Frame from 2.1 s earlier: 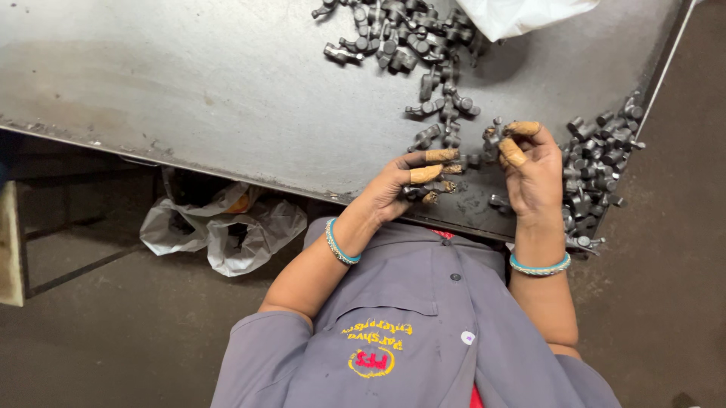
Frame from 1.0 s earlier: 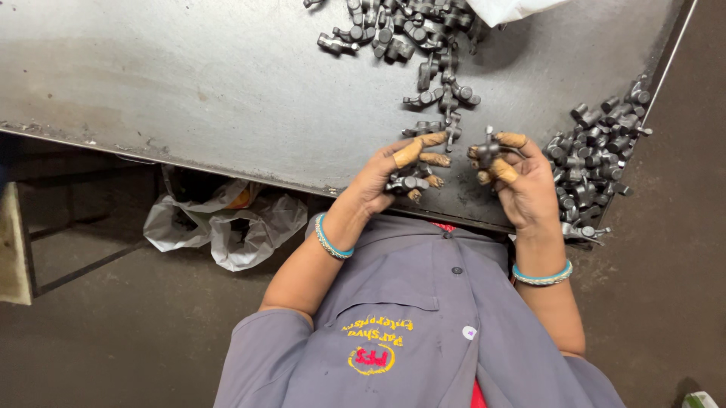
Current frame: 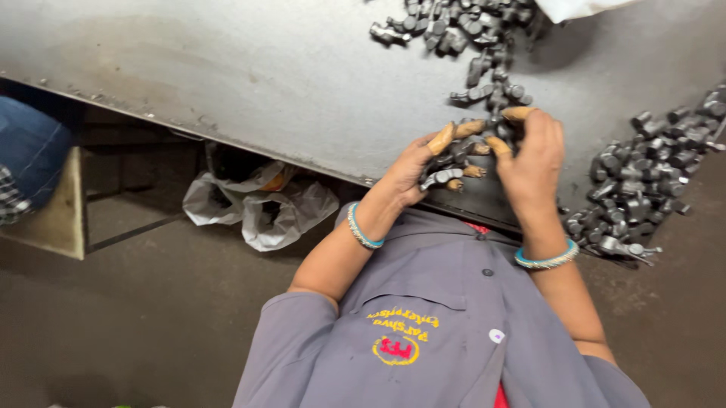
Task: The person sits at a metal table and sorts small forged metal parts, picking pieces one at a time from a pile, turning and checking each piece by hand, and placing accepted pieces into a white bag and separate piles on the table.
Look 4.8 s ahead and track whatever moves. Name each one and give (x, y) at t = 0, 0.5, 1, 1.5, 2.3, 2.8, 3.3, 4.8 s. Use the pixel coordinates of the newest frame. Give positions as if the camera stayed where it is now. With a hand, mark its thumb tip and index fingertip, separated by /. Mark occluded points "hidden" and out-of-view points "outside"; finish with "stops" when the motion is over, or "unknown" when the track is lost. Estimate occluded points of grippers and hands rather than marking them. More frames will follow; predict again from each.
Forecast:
handful of forged metal parts: (445, 168) (459, 174) (470, 185) (469, 188) (454, 175) (504, 134) hidden hidden
forged metal rocker arm: (501, 129) (479, 154) (490, 172) (507, 165) (522, 163) hidden hidden hidden
left hand: (447, 128)/(475, 129) (468, 139)/(486, 143) (482, 153)/(493, 141) (483, 151)/(503, 158) (461, 148)/(475, 150) (515, 91)/(540, 81) outside (476, 129)/(496, 142)
right hand: (492, 141)/(510, 118) (477, 174)/(496, 148) (493, 183)/(510, 170) (525, 179)/(535, 163) (534, 168)/(540, 155) (546, 140)/(563, 131) (513, 117)/(524, 78) (524, 155)/(524, 130)

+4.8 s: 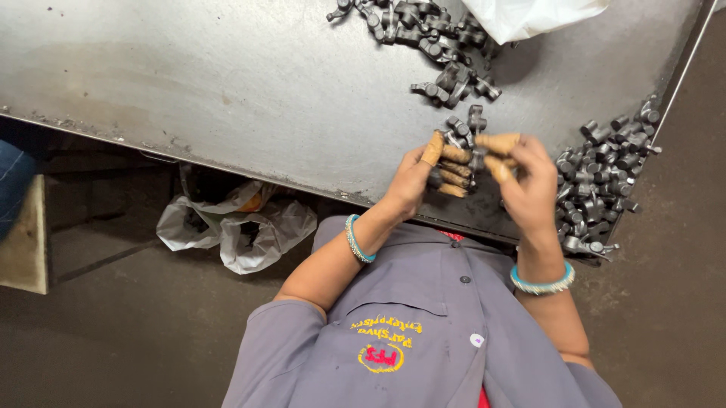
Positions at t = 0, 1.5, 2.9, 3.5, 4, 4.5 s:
handful of forged metal parts: (440, 175) (440, 183) (424, 185) (429, 181) (405, 169) (432, 183)
forged metal rocker arm: (485, 87) (485, 87) (482, 89) (474, 156) (421, 157) hidden
forged metal rocker arm: hidden hidden hidden hidden (469, 180) (499, 176)
left hand: (441, 141)/(461, 153) (435, 153)/(451, 160) (428, 154)/(440, 155) (424, 135)/(462, 157) (398, 127)/(432, 146) (431, 145)/(462, 155)
right hand: (486, 163)/(484, 140) (471, 149)/(479, 137) (485, 101)/(499, 82) (489, 171)/(479, 145) (484, 190)/(491, 170) (514, 181)/(501, 163)

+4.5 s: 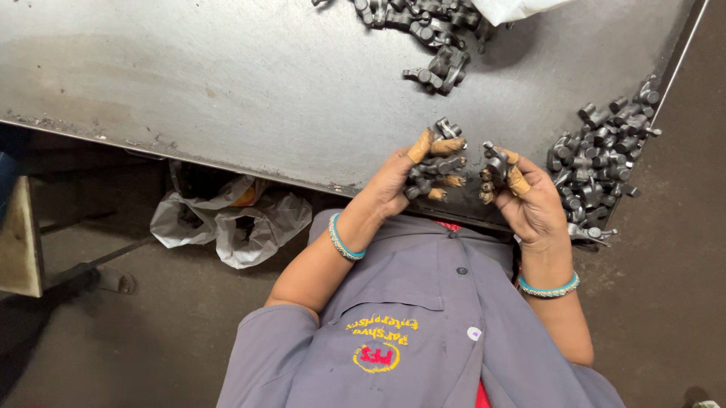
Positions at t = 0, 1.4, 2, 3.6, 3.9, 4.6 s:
pile of forged metal parts: (437, 28) (437, 28) (437, 28) (415, 23) (412, 46) (380, 100)
handful of forged metal parts: (427, 175) (419, 174) (397, 157) hidden hidden hidden
forged metal rocker arm: (447, 129) (479, 157) hidden hidden hidden hidden
left hand: (424, 135)/(457, 144) (411, 145)/(433, 152) (379, 128)/(410, 128) unknown
right hand: (511, 170)/(498, 151) (490, 158)/(490, 143) (457, 163)/(452, 145) (443, 70)/(471, 11) (431, 94)/(446, 48) outside

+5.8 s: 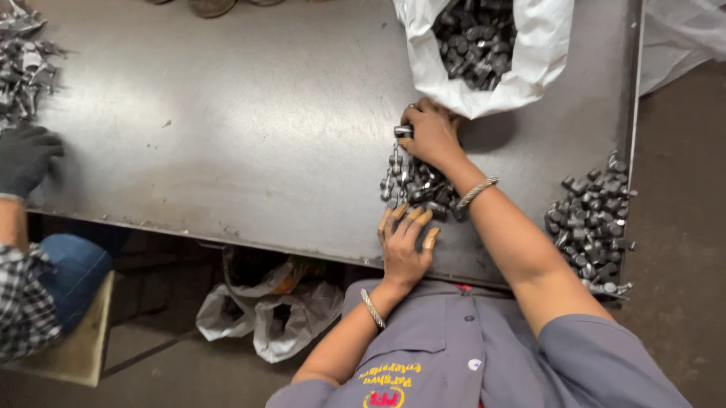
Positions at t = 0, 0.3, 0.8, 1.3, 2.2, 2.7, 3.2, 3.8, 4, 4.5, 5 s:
forged metal rocker arm: hidden hidden (460, 223) (471, 237) (476, 243) (480, 245) (593, 212) hidden hidden hidden hidden
forged metal rocker arm: hidden hidden (473, 208) (473, 208) (473, 208) (473, 208) (473, 208) (478, 213) (489, 218) (445, 243) hidden
forged metal rocker arm: hidden hidden (491, 193) (491, 193) (491, 193) (491, 193) (491, 193) (491, 193) (491, 193) (485, 191) (487, 214)
left hand: (434, 230)/(428, 213) (436, 236)/(421, 208) (429, 219)/(393, 175) (429, 213)/(398, 167) (463, 239)/(466, 223) (468, 241)/(470, 228) (446, 226)/(439, 210) (441, 227)/(428, 191) (445, 226)/(431, 193) (437, 208)/(462, 226) (433, 212)/(456, 221)
right hand: (399, 141)/(402, 118) (433, 171)/(425, 157) (453, 238)/(462, 213) (474, 247)/(482, 229) (486, 251)/(495, 235) (478, 255)/(485, 234) (585, 224)/(596, 217) (473, 220)/(485, 206) (490, 225)/(501, 209) (488, 209)/(494, 196) (495, 210)/(495, 204)

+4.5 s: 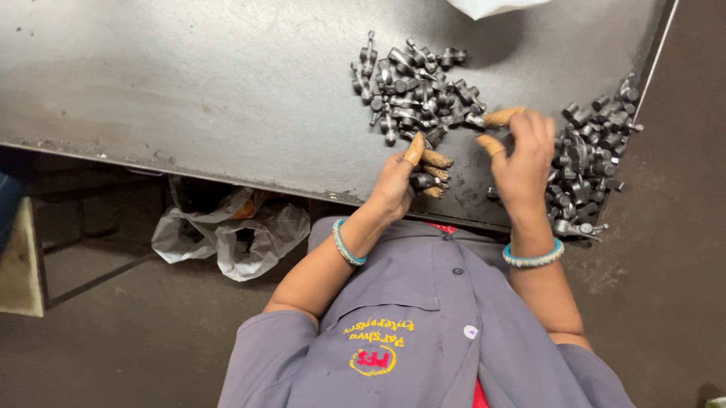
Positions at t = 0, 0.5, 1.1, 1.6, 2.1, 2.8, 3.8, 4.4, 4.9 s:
handful of forged metal parts: (424, 180) (417, 183) (387, 167) (391, 170) (419, 169) (396, 193) (404, 174) (428, 177) (445, 134)
forged metal rocker arm: (476, 119) (475, 147) hidden hidden hidden hidden hidden hidden hidden
forged metal rocker arm: hidden hidden (456, 140) (465, 154) (479, 159) hidden hidden hidden hidden
forged metal rocker arm: hidden hidden (419, 144) (419, 144) (419, 144) (431, 153) (406, 165) hidden hidden
forged metal rocker arm: hidden hidden hidden hidden hidden hidden (448, 143) (480, 151) (462, 119)
left hand: (419, 139)/(445, 161) (413, 144)/(439, 155) (410, 163)/(410, 148) (415, 164)/(405, 136) (432, 156)/(436, 143) (408, 165)/(421, 163) (391, 139)/(423, 146) (424, 159)/(437, 154) (447, 103)/(469, 96)
right hand: (479, 143)/(490, 128) (487, 145)/(488, 136) (449, 153)/(461, 126) (460, 166)/(474, 148) (491, 158)/(481, 147) (460, 166)/(465, 141) (452, 153)/(451, 135) (492, 150)/(481, 137) (486, 127)/(497, 107)

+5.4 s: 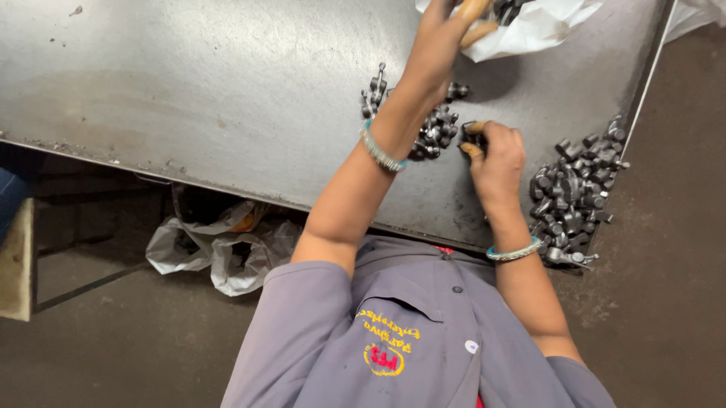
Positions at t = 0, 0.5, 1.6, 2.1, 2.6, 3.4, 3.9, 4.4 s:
handful of forged metal parts: hidden hidden hidden hidden (399, 185) (412, 201) (413, 199) (415, 206)
forged metal rocker arm: (472, 136) (470, 167) hidden hidden hidden hidden hidden hidden
forged metal rocker arm: hidden hidden (447, 156) (476, 186) (399, 183) hidden hidden hidden
forged metal rocker arm: hidden hidden hidden (459, 141) (458, 137) (480, 178) (415, 198) hidden
left hand: outside (432, 168)/(439, 150) (421, 180)/(394, 126) (431, 172)/(420, 155) (415, 184)/(420, 180) (431, 175)/(438, 178) (408, 162)/(434, 180) (413, 171)/(436, 185)
right hand: (464, 147)/(475, 129) (483, 169)/(475, 159) (452, 164)/(458, 152) (488, 177)/(487, 172) (444, 145)/(462, 126) (494, 175)/(489, 163) (492, 180)/(500, 168) (492, 179)/(506, 164)

